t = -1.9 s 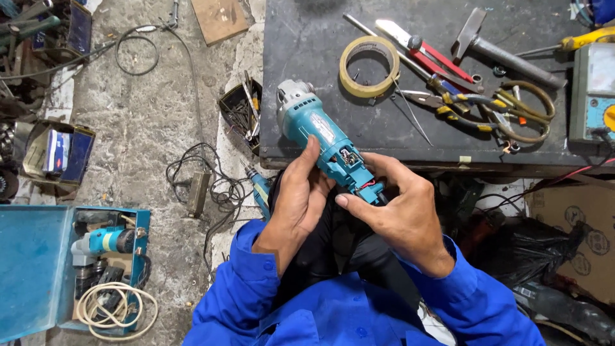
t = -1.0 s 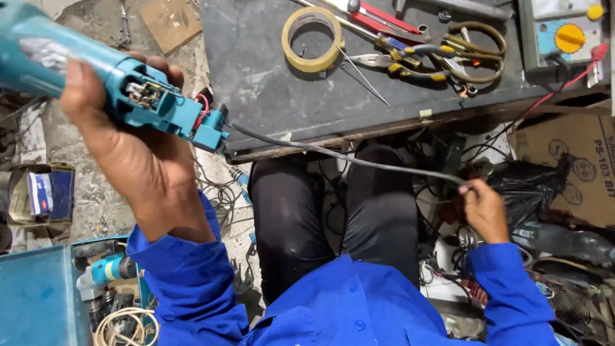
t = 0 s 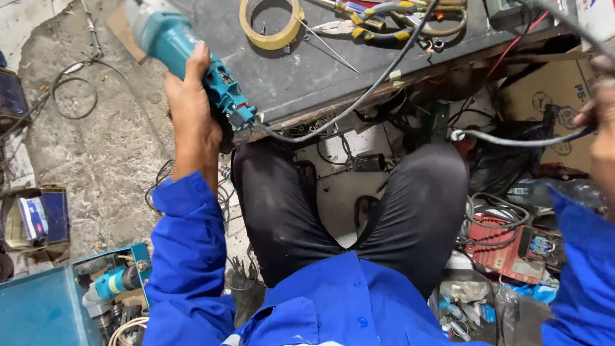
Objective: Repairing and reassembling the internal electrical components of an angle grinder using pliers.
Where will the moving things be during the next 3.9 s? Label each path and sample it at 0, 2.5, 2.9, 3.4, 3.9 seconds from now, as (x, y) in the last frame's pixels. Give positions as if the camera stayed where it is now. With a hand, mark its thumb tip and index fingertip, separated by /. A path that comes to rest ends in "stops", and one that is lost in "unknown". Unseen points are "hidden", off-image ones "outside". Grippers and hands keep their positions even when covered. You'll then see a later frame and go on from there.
teal angle grinder with open rear housing: (187, 58) hidden (233, 61) stops
grey power cord with plug: (392, 69) (397, 134) (427, 178) (391, 171) (381, 170)
left hand: (201, 46)/(197, 53) (351, 113)/(318, 112) (359, 202)/(349, 186) (348, 162)/(343, 160) (340, 189)/(337, 190)
right hand: (600, 110)/(586, 103) (505, 112)/(501, 115) (473, 155)/(478, 150) (416, 162)/(415, 162) (395, 166)/(396, 160)

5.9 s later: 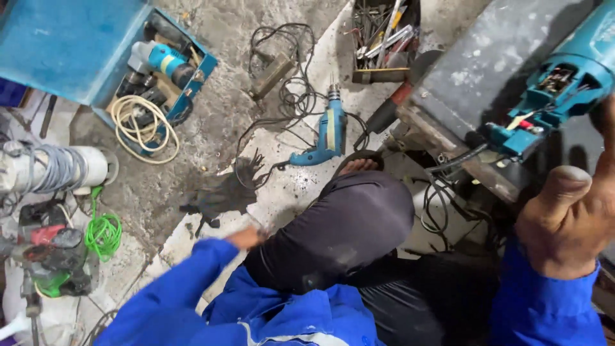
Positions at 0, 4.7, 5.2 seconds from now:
grey power cord with plug: (456, 161) (295, 159) (299, 162)
grey-brown power strip: (272, 76) (260, 94) (264, 95)
left hand: (268, 240)/(267, 244) (249, 91)/(246, 92) (253, 96)/(253, 100)

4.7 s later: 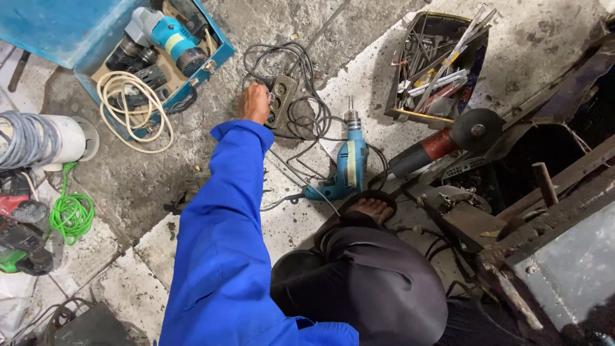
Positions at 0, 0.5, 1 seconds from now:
left hand: (268, 94)/(264, 95) (271, 100)/(270, 105) (273, 111)/(275, 103)

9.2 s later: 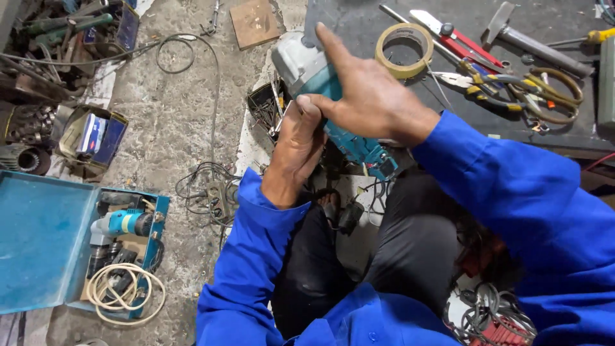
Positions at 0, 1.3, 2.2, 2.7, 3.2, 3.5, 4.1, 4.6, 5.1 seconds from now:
teal angle grinder with open rear housing: (332, 106) (290, 119) (285, 120) (287, 120) (289, 119) (298, 112) (302, 116) stops
left hand: (307, 104)/(327, 106) (280, 107)/(292, 93) (284, 113)/(289, 95) (284, 118)/(291, 94) (282, 116)/(290, 85) (293, 112)/(295, 80) (305, 108)/(289, 89) stops
right hand: (303, 101)/(318, 23) (358, 173)/(357, 155) (359, 172)/(358, 158) (359, 177)/(360, 163) (362, 174)/(362, 159) (376, 161)/(374, 146) (372, 159)/(369, 144) (374, 162)/(371, 146) (376, 161)/(374, 145)

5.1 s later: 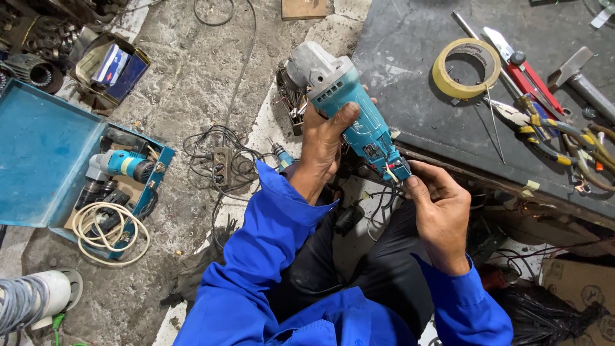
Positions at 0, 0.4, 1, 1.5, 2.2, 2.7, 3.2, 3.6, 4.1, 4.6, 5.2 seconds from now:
teal angle grinder with open rear housing: (350, 110) (348, 109) (360, 107) (338, 127) (332, 139) stops
left hand: (362, 105)/(343, 78) (346, 106)/(341, 70) (348, 108)/(353, 71) (319, 135)/(347, 68) (309, 155)/(346, 73) stops
right hand: (411, 178)/(413, 160) (415, 179)/(422, 162) (416, 185)/(417, 181) (393, 211)/(386, 214) (383, 224)/(377, 225) (380, 225)/(373, 225) (382, 226)/(374, 225) (380, 227)/(373, 225) (379, 227)/(372, 226) (379, 226)/(372, 226) (381, 222)/(373, 225)

